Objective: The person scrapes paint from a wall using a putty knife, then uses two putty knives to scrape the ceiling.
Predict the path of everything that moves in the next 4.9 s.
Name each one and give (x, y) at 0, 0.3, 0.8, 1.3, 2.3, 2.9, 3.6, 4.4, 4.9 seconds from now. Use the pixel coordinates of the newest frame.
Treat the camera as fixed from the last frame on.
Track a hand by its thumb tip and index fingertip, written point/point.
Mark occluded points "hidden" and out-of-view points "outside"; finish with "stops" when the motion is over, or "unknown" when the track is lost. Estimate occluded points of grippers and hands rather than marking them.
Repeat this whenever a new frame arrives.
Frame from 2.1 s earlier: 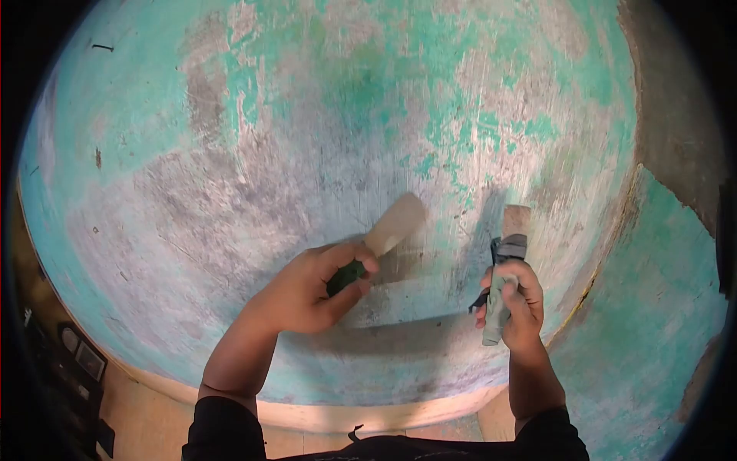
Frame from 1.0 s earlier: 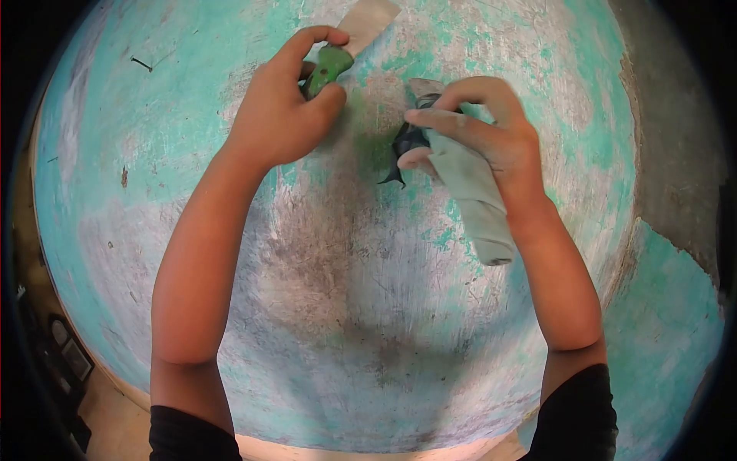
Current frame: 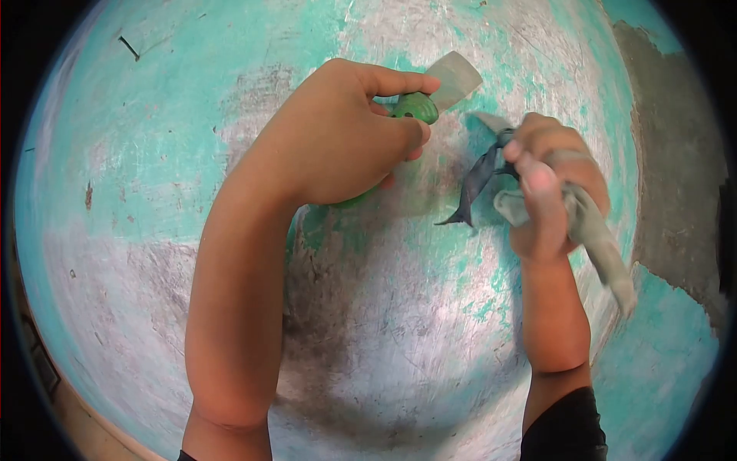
green-handled putty knife: (419, 105) (418, 94) (416, 94) (417, 94) (404, 107) (405, 110) (405, 113) stops
cloth-wrapped scraper: (550, 198) (540, 211) (528, 203) (547, 250) (533, 184) (533, 221) (530, 231) (539, 204) (534, 238)
left hand: (412, 130)/(421, 94) (418, 126)/(420, 85) (415, 125)/(413, 83) (419, 126)/(414, 82) (404, 135)/(399, 86) (407, 141)/(402, 90) (409, 146)/(406, 96) stops
right hand: (522, 174)/(537, 185) (499, 197)/(519, 208) (513, 200)/(515, 199) (507, 222)/(520, 224) (488, 170)/(502, 180) (500, 194)/(513, 205) (494, 208)/(506, 220) (501, 183)/(512, 196) (500, 217)/(515, 226)

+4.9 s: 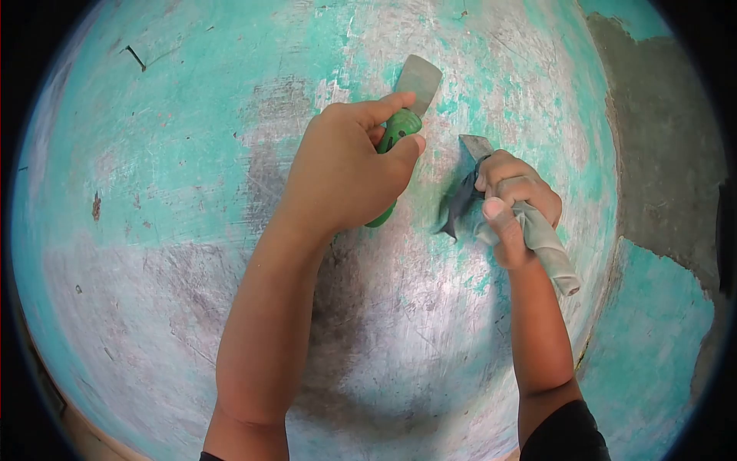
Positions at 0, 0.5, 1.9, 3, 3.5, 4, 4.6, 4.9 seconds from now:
green-handled putty knife: (405, 120) (407, 119) (423, 118) (387, 109) (390, 109) stops
cloth-wrapped scraper: (518, 210) (504, 209) (490, 176) (504, 142) (495, 135) (496, 154) (491, 143) (492, 158)
left hand: (410, 145)/(404, 104) (414, 145)/(412, 110) (409, 155)/(417, 100) (398, 152)/(395, 72) stops
right hand: (489, 195)/(502, 202) (486, 216)/(493, 198) (500, 210)/(498, 157) (523, 189)/(509, 141) (513, 185)/(505, 149) (508, 195)/(504, 155) (504, 194)/(504, 141) (510, 201)/(505, 150)

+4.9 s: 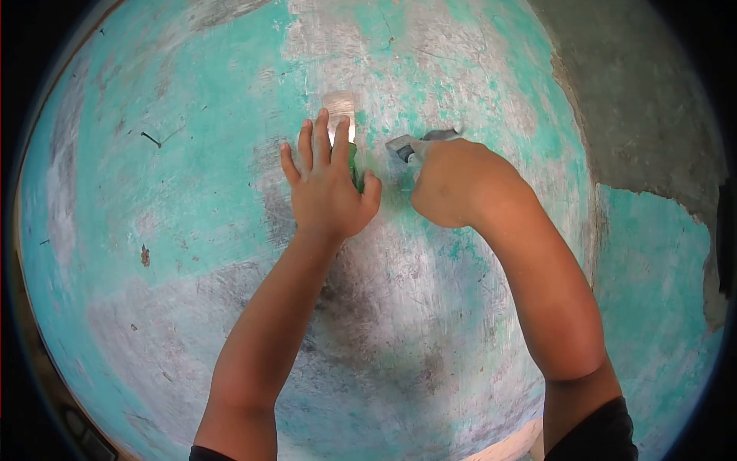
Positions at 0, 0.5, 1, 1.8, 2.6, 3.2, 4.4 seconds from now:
cloth-wrapped scraper: (418, 160) (405, 157) (407, 167) (418, 151) (417, 155) (414, 168) (421, 199)
right hand: (432, 187)/(431, 150) (419, 189)/(421, 148) (417, 188)/(424, 169) (430, 187)/(431, 154) (431, 183)/(421, 147) (426, 191)/(415, 149) (445, 229)/(431, 177)

